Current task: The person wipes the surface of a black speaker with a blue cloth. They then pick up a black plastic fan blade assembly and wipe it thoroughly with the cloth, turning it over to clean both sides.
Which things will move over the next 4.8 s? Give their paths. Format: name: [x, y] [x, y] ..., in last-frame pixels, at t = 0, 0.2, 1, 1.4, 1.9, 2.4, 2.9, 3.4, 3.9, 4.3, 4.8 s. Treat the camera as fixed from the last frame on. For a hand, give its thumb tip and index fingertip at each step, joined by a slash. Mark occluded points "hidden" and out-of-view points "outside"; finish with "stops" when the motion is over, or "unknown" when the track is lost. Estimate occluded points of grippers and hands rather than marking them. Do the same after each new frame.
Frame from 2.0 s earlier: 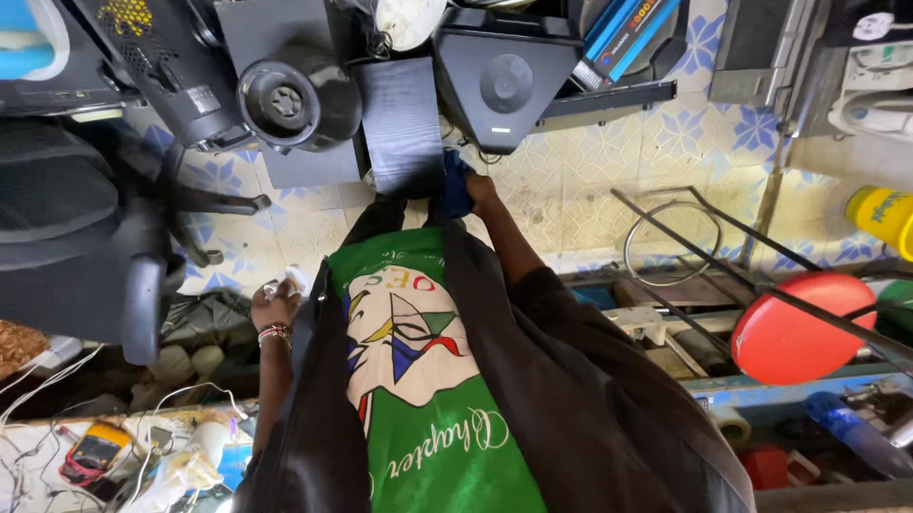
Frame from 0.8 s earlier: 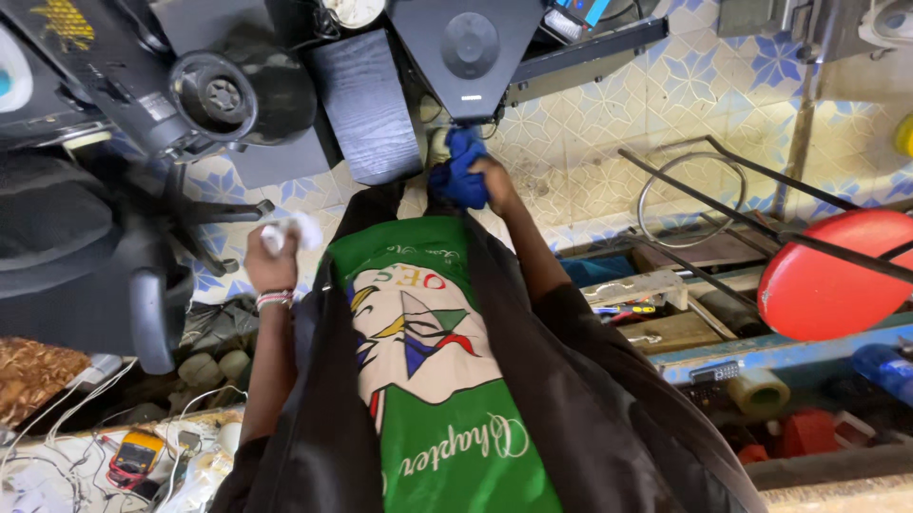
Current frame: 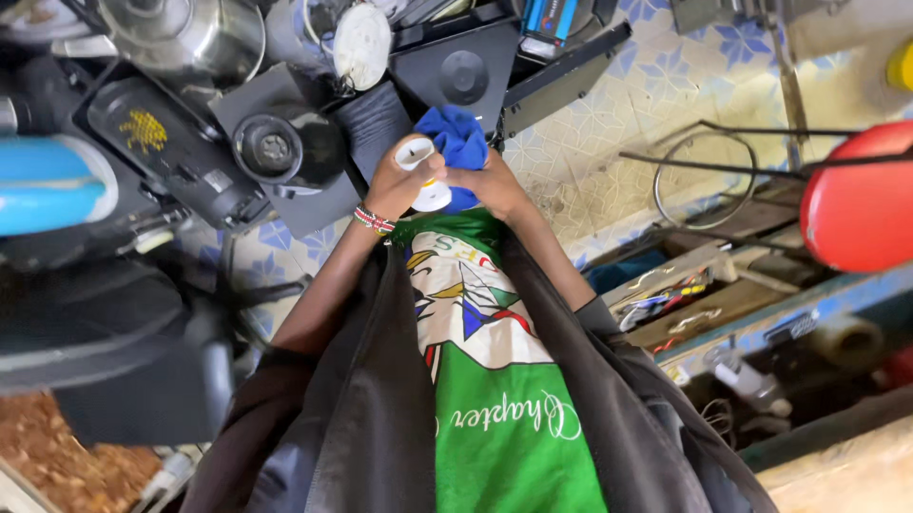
blue cloth: [456, 147] [480, 170] [465, 249] [488, 275] [557, 286] [554, 316] [499, 304] [478, 346] [488, 318] [476, 287] [454, 281]
white plastic bulb holder: [422, 171] [416, 175] [401, 256] [436, 278] [469, 247] [507, 266] [494, 283] [498, 329] [609, 429] hidden hidden
left hand: [453, 160]/[442, 146] [429, 164]/[437, 157] [409, 277]/[416, 253] [436, 297]/[446, 260] [467, 267]/[472, 242] [498, 265]/[513, 274] [491, 282]/[493, 297] [496, 304]/[496, 326] [488, 287]/[490, 303] [469, 257]/[478, 270] [460, 260]/[474, 262]
right hand: [434, 184]/[440, 157] [489, 158]/[478, 145] [422, 279]/[454, 249] [459, 281]/[486, 260] [562, 285]/[557, 269] [556, 307]/[532, 316] [555, 293]/[555, 283] [493, 330]/[504, 305] [620, 442]/[612, 434] [660, 469]/[633, 428] [625, 435]/[611, 436]

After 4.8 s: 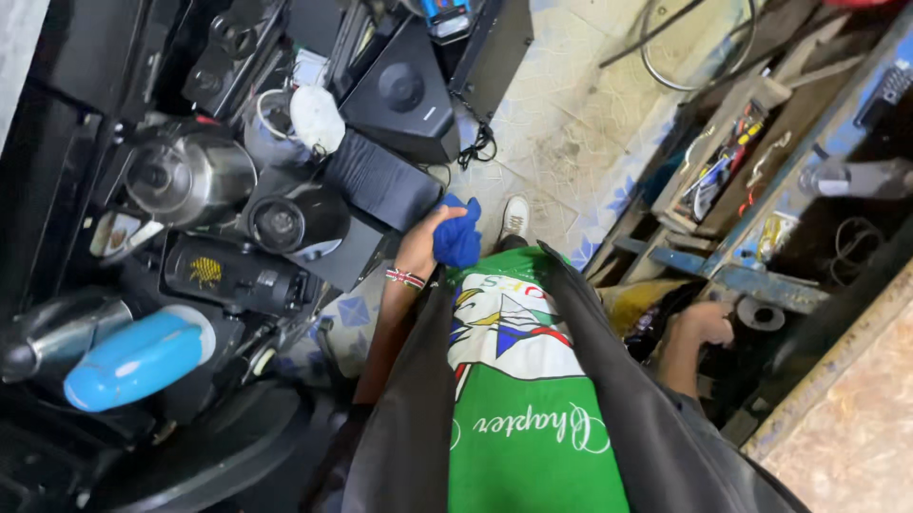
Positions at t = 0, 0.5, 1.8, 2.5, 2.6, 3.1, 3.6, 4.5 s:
blue cloth: [458, 237] [500, 234] [467, 214] [486, 223] [484, 220] [477, 237] [472, 240] [498, 235]
left hand: [451, 214]/[467, 211] [520, 246]/[497, 192] [494, 242]/[478, 215] [502, 250]/[487, 229] [501, 249]/[484, 241] [479, 227]/[488, 214] [468, 238]/[471, 211] [446, 215]/[456, 205]
right hand: [736, 307]/[725, 318] [511, 227]/[500, 213] [479, 227]/[465, 206] [486, 223]/[476, 202] [488, 221]/[478, 197] [493, 224]/[480, 212] [489, 251]/[473, 229] [505, 210]/[486, 213]

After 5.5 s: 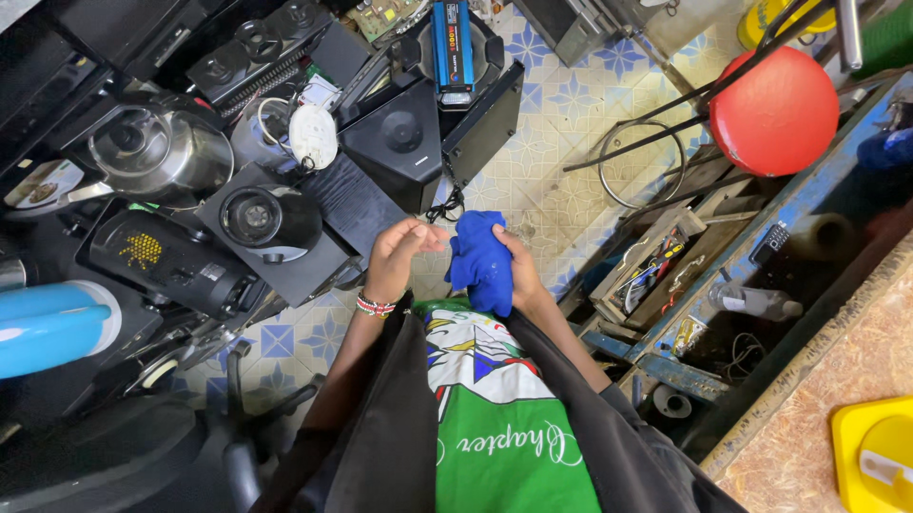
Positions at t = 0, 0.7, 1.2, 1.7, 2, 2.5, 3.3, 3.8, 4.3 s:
blue cloth: [481, 261] [467, 263] [417, 275] [411, 283] [425, 231] [481, 128] [432, 66] [400, 107] [490, 169]
left hand: [424, 235]/[437, 242] [416, 247]/[424, 264] [384, 262]/[396, 260] [374, 273]/[386, 267] [386, 234]/[395, 233] [404, 119]/[403, 121] [382, 107]/[384, 114] [274, 49]/[270, 46] [222, 29]/[251, 44]
right hand: [493, 238]/[474, 237] [477, 236]/[458, 237] [437, 246]/[414, 246] [428, 259]/[405, 261] [443, 204]/[423, 207] [486, 99]/[474, 114] [442, 35]/[429, 46] [409, 81]/[404, 94] [506, 150]/[492, 160]

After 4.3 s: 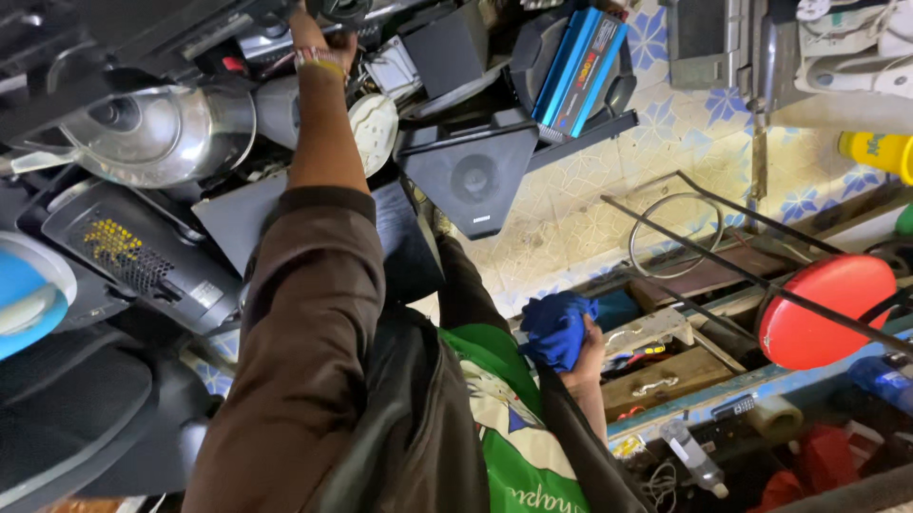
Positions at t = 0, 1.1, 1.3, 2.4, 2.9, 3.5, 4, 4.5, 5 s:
blue cloth: [556, 328] [571, 296] [573, 291] [510, 422] outside outside outside outside outside
long black speaker with three fan-like round grilles: [344, 11] [368, 30] [358, 50] [388, 375] [440, 479] outside outside [458, 498] outside
left hand: outside/[328, 11] [323, 57]/[367, 73] [317, 84]/[360, 91] [345, 392]/[378, 359] [406, 496]/[439, 474] outside outside outside/[452, 484] outside
right hand: [584, 324]/[561, 311] [601, 287]/[577, 280] [602, 284]/[580, 276] [553, 475]/[547, 418] outside outside outside outside outside

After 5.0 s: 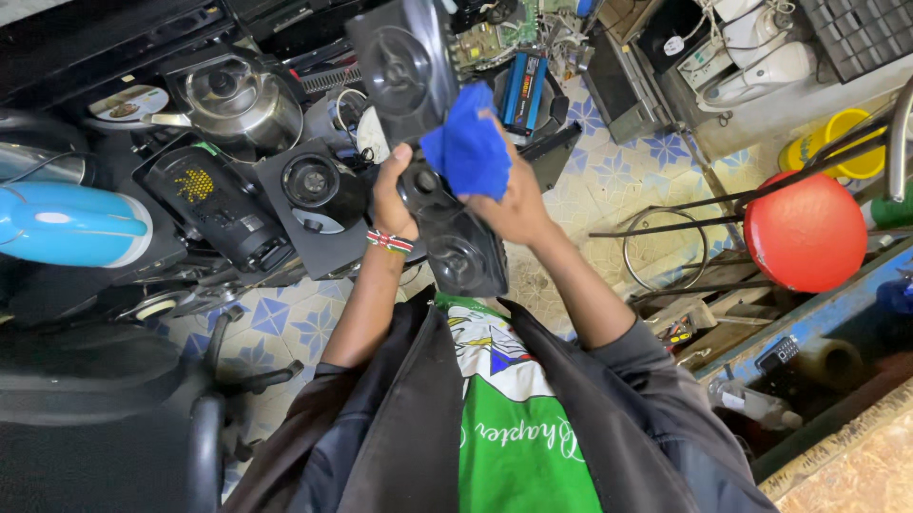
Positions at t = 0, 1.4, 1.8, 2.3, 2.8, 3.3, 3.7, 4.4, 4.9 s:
blue cloth: [468, 145] [478, 217] [482, 222] [457, 242] [482, 246] [473, 256] [481, 263] [487, 252] [478, 244]
long black speaker with three fan-like round grilles: [434, 177] [446, 142] [450, 145] [412, 128] [438, 145] [449, 156] [456, 163] [447, 161] [430, 141]
left hand: [411, 158]/[424, 152] [413, 156]/[427, 148] [415, 153]/[433, 151] [386, 138]/[418, 116] [394, 158]/[434, 137] [408, 162]/[445, 143] [419, 169]/[449, 151] [401, 169]/[435, 148] [390, 158]/[416, 131]
right hand: [460, 202]/[466, 161] [446, 276]/[468, 224] [449, 244]/[490, 189] [441, 286]/[455, 227] [515, 204]/[491, 193] [461, 254]/[495, 179] [488, 255]/[493, 199] [508, 230]/[505, 240] [458, 283]/[461, 236]

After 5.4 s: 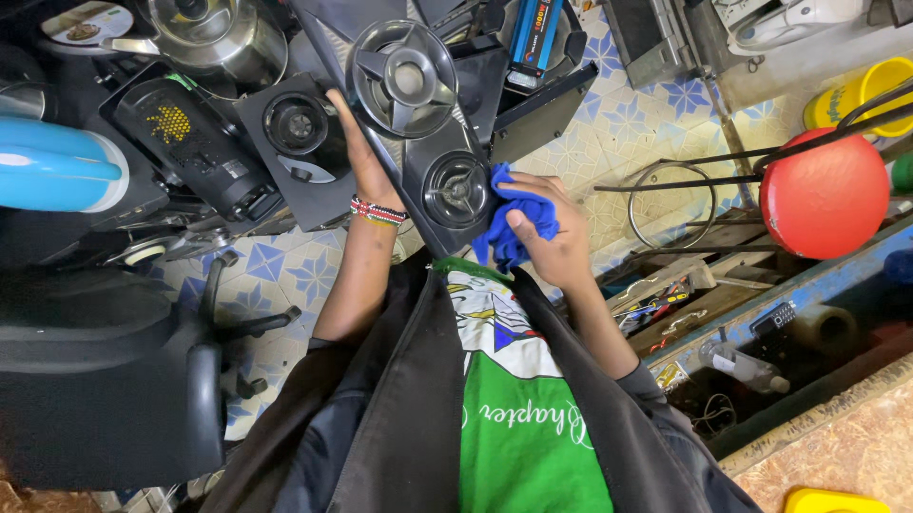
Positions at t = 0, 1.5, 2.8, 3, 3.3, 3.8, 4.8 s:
blue cloth: [516, 221] [513, 220] [505, 225] [505, 232] [518, 235] [511, 223] [475, 211]
long black speaker with three fan-like round grilles: [401, 83] [447, 100] [455, 109] [454, 107] [425, 92] [441, 107] [450, 103]
left hand: [334, 108]/[377, 67] [395, 108]/[395, 91] [416, 113]/[416, 101] [407, 111]/[406, 98] [371, 112]/[388, 86] [391, 144]/[396, 117] [411, 137]/[416, 102]
right hand: [512, 221]/[503, 198] [514, 213]/[502, 190] [488, 225]/[487, 207] [494, 226]/[488, 213] [504, 227]/[499, 216] [489, 216]/[502, 207] [465, 230]/[481, 177]

